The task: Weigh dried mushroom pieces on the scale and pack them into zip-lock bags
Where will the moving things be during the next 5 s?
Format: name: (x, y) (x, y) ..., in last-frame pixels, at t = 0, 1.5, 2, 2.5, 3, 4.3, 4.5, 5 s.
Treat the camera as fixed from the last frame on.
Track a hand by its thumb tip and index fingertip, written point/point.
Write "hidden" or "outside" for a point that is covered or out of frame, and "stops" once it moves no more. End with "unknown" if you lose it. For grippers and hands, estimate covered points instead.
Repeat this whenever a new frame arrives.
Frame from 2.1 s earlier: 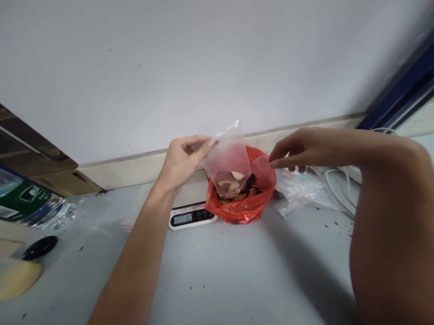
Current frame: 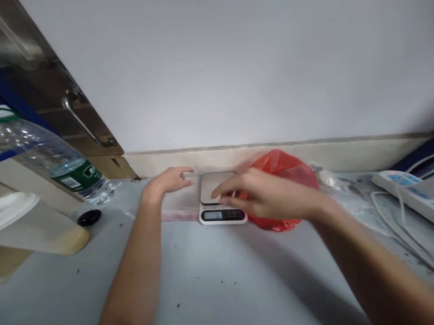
clear zip-lock bag: (342, 191) (356, 169) (278, 162) (236, 180) (230, 183) (288, 156) (289, 151) (268, 131)
left hand: (195, 182)/(194, 173) (293, 172)/(297, 177) (249, 140)/(236, 135) (246, 172)/(238, 178) (225, 179)/(227, 188) (264, 142)/(263, 139) (279, 133)/(274, 133) (223, 128)/(223, 132)
right hand: (223, 200)/(215, 210) (361, 144)/(373, 133) (282, 148)/(290, 138) (241, 181)/(255, 181) (239, 180)/(255, 185) (304, 173)/(314, 180) (299, 173)/(292, 166) (277, 153)/(281, 153)

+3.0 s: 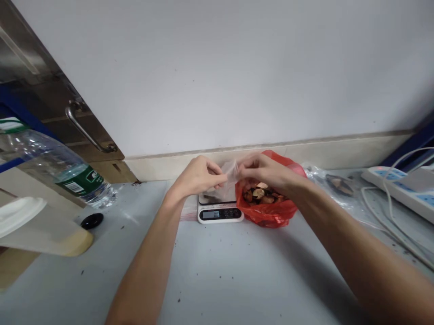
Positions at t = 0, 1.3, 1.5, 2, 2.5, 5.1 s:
clear zip-lock bag: (222, 182) (275, 155) (278, 151) (253, 134) (174, 195) (197, 194)
left hand: (219, 179)/(221, 188) (255, 143)/(254, 141) (266, 135)/(262, 135) (216, 132)/(216, 135) (165, 177)/(163, 188) (276, 180)/(279, 182)
right hand: (232, 179)/(247, 183) (294, 171)/(304, 178) (289, 171)/(284, 165) (266, 153)/(270, 153) (181, 204)/(178, 210) (330, 174)/(333, 167)

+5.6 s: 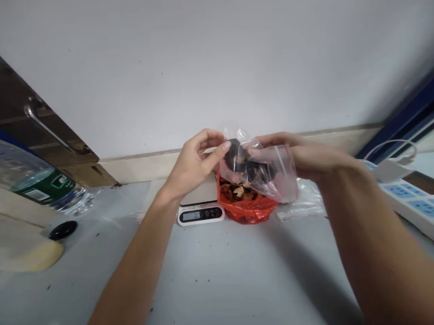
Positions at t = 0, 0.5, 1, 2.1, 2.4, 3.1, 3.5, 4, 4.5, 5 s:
clear zip-lock bag: (258, 166) (195, 168) (193, 186) (209, 160) (234, 148) (247, 145) (224, 156) (189, 153) (130, 177) (145, 209)
left hand: (231, 145)/(227, 143) (175, 153)/(175, 143) (216, 182)/(217, 184) (193, 145)/(193, 138) (208, 153)/(203, 143) (228, 138)/(218, 135) (206, 138)/(201, 136) (178, 132)/(176, 144) (127, 179)/(129, 181) (159, 196)/(170, 188)
right hand: (243, 162)/(243, 164) (219, 177)/(233, 180) (200, 184)/(221, 185) (219, 175)/(206, 141) (249, 165)/(234, 132) (255, 173)/(260, 170) (249, 157)/(260, 159) (214, 162)/(230, 160) (151, 186)/(151, 189) (166, 220)/(161, 219)

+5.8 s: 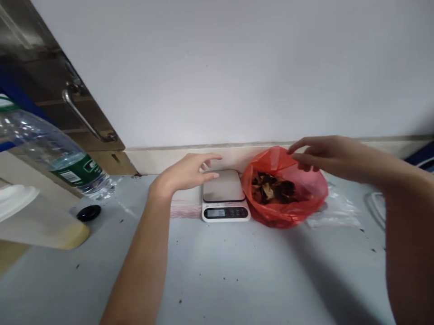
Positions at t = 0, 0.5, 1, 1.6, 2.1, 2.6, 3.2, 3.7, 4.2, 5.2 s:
clear zip-lock bag: (336, 206) (337, 200) (366, 185) (342, 180) (314, 175) (246, 175) (242, 174) (253, 164) (273, 151) (282, 135)
left hand: (217, 176)/(220, 160) (285, 187)/(290, 186) (284, 178)/(289, 180) (283, 173)/(292, 174) (286, 146)/(272, 152) (220, 151)/(216, 137) (229, 169)/(233, 175) (238, 139)/(238, 149) (236, 138)/(225, 125) (247, 122)/(234, 111)
right hand: (295, 157)/(284, 159) (318, 185)/(325, 178) (355, 163)/(368, 173) unknown

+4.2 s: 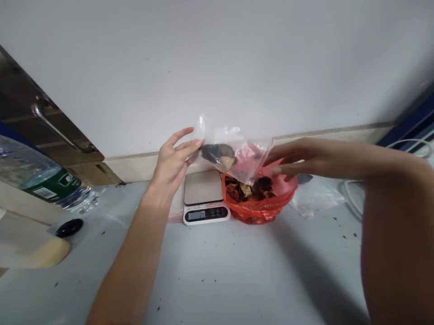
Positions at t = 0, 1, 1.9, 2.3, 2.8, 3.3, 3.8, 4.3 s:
clear zip-lock bag: (232, 153) (234, 138) (153, 200) (159, 204) (163, 201) stops
clear zip-lock bag: (315, 194) (315, 194) (315, 194) (315, 194) (315, 194) (315, 194) (289, 185) (254, 173)
left hand: (204, 142)/(195, 130) (209, 127)/(198, 116) (161, 190)/(168, 187) (175, 199)/(181, 185) (191, 182)/(200, 167) (250, 179)/(258, 182) (253, 169)/(258, 167) (239, 155)/(230, 145)
right hand: (267, 173)/(258, 172) (254, 160)/(257, 162) (160, 221)/(160, 222) (164, 242)/(165, 229) (229, 159)/(239, 176) (303, 163)/(307, 164) unknown

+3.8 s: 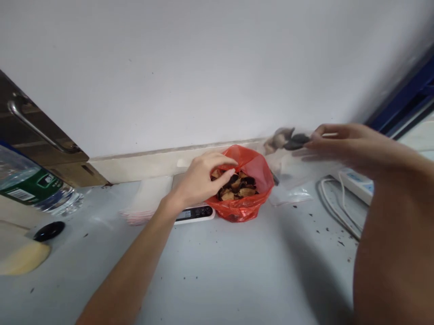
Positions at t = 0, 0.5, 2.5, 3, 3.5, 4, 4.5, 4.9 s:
clear zip-lock bag: (266, 185) (232, 174) (216, 158) (227, 166) (239, 139) (198, 147) (134, 198) (144, 202)
left hand: (232, 169)/(238, 168) (217, 156)/(212, 146) (193, 147)/(189, 138) (221, 143)/(218, 138) (248, 113)/(252, 104) (175, 141)/(167, 137) (127, 179)/(120, 190) (151, 194)/(160, 185)

